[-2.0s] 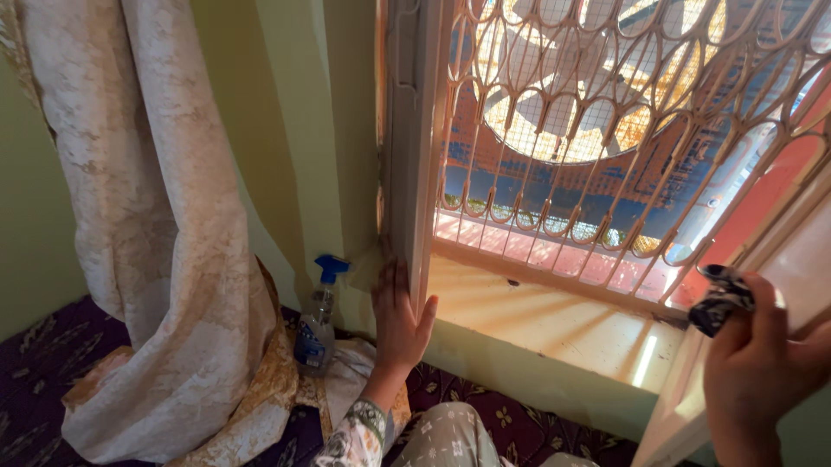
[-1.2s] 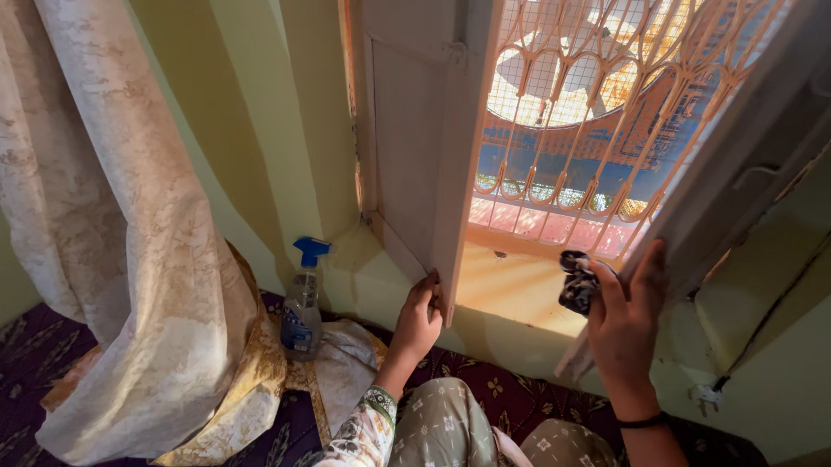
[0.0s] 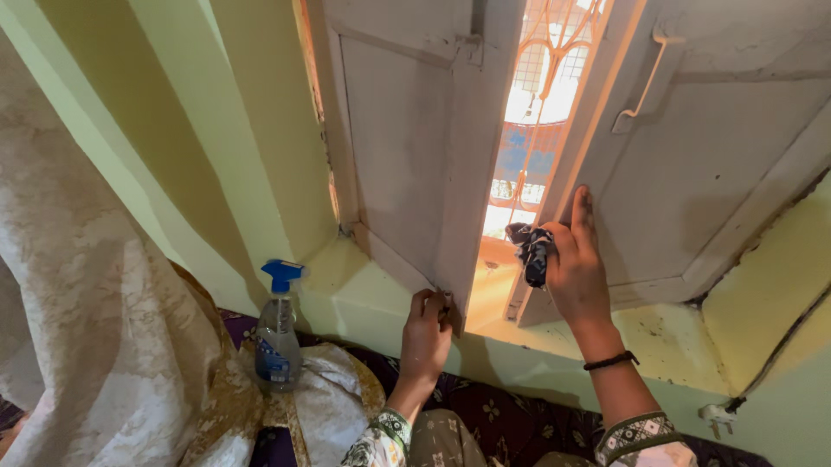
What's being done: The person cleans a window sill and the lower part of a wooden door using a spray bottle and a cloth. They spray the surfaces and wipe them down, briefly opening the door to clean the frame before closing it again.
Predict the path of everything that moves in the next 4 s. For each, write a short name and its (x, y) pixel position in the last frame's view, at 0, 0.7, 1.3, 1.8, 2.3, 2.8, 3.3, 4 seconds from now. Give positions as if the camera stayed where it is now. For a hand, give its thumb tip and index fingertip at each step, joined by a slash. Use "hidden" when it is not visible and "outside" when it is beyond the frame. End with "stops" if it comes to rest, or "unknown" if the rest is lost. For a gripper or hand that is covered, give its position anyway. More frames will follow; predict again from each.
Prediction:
pale pink wooden shutter: (415, 143) (429, 146) (432, 148) stops
pale pink wooden shutter: (688, 149) (657, 159) (636, 168) (632, 171) (629, 180) (635, 179) stops
left hand: (446, 315)/(444, 291) (462, 298)/(484, 253) (481, 271)/(498, 232) (481, 265)/(500, 228) stops
right hand: (550, 240)/(547, 229) (549, 254)/(549, 249) (548, 244)/(545, 230) (549, 244)/(541, 232) stops

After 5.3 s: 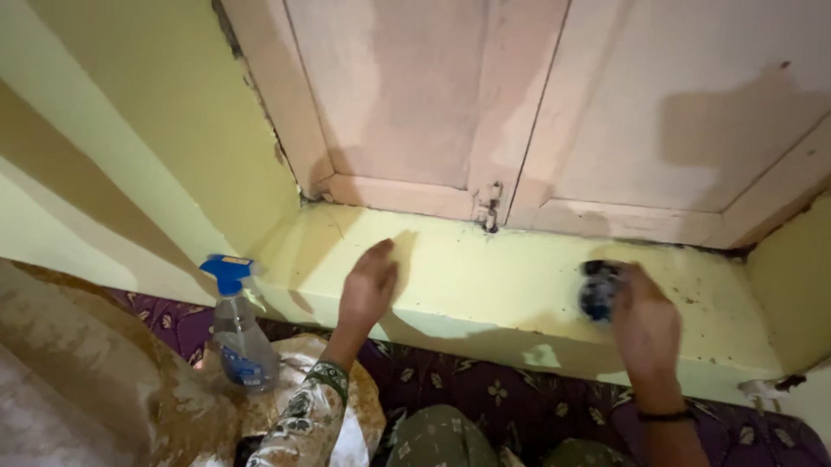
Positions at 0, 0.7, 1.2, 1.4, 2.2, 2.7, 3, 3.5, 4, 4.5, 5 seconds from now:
black and white patterned cloth: (599, 289) (456, 292) (483, 304) (475, 299) (586, 315) (772, 187) (803, 129) outside outside outside outside
left hand: (399, 264)/(393, 243) (373, 265)/(371, 251) (377, 272)/(376, 257) (384, 271)/(379, 255) (440, 300)/(431, 268) (527, 155)/(509, 84) (516, 107)/(504, 12) (524, 85)/outside (512, 60)/outside outside outside
right hand: (611, 283)/(611, 268) (453, 320)/(448, 301) (496, 309)/(498, 290) (485, 316)/(483, 290) (599, 323)/(602, 302) (741, 231)/(778, 147) (805, 161)/(791, 125) outside outside outside outside

